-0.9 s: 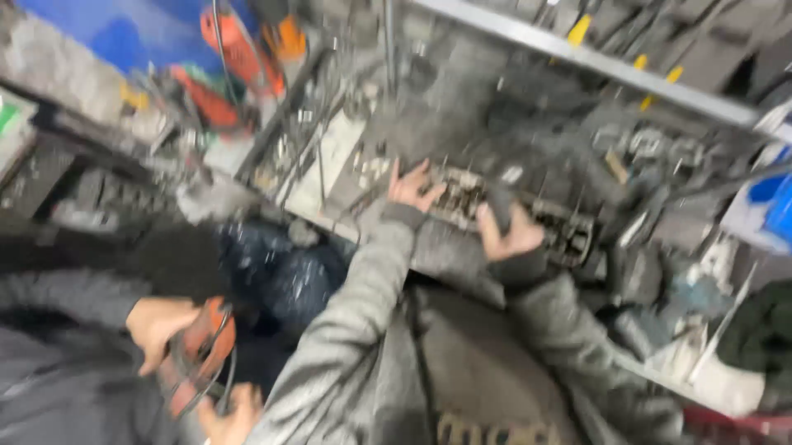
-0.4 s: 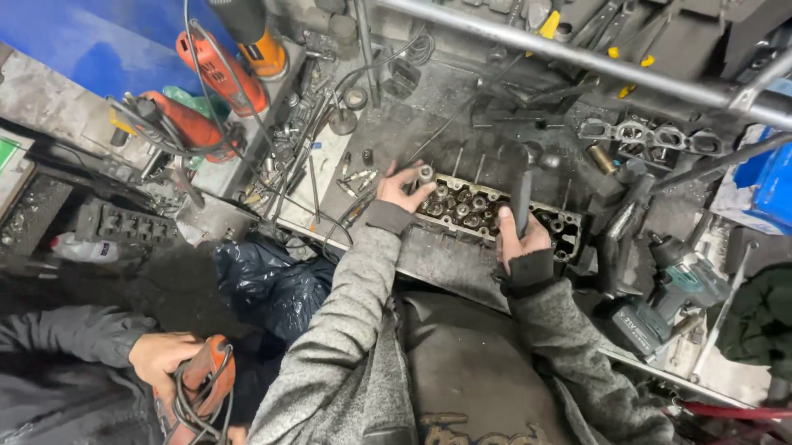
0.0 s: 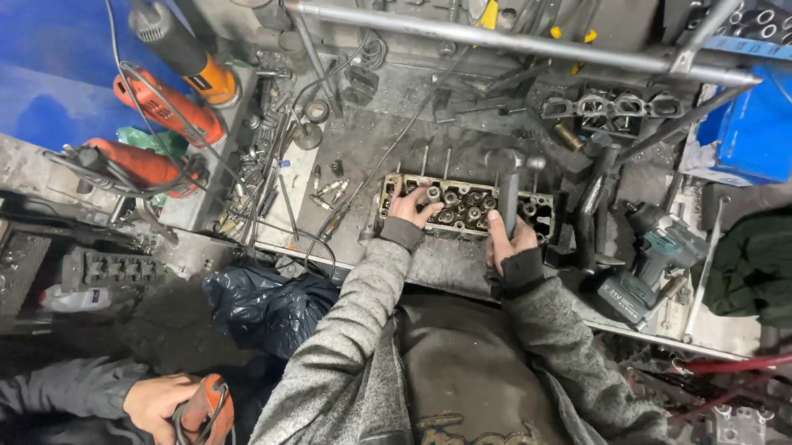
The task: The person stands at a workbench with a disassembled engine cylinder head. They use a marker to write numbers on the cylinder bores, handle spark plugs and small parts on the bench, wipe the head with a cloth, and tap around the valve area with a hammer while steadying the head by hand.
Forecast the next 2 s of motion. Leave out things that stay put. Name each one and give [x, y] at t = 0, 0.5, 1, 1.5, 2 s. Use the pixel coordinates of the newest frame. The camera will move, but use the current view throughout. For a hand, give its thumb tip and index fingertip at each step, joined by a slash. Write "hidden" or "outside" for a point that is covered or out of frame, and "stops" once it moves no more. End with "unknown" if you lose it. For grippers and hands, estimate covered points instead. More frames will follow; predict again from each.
ball-peen hammer with dark handle: [510, 193] [458, 209] [696, 93] [495, 214] [560, 235]
steel socket: [433, 194] [436, 191] [440, 188] [435, 204] [473, 206]
left hand: [442, 202]/[429, 184] [447, 207]/[435, 186] [442, 205]/[430, 196] [442, 203]/[429, 194] [484, 215]/[478, 198]
right hand: [492, 212]/[492, 229] [457, 236]/[472, 240] [584, 155]/[570, 169] [484, 235]/[493, 229] [542, 255]/[541, 265]

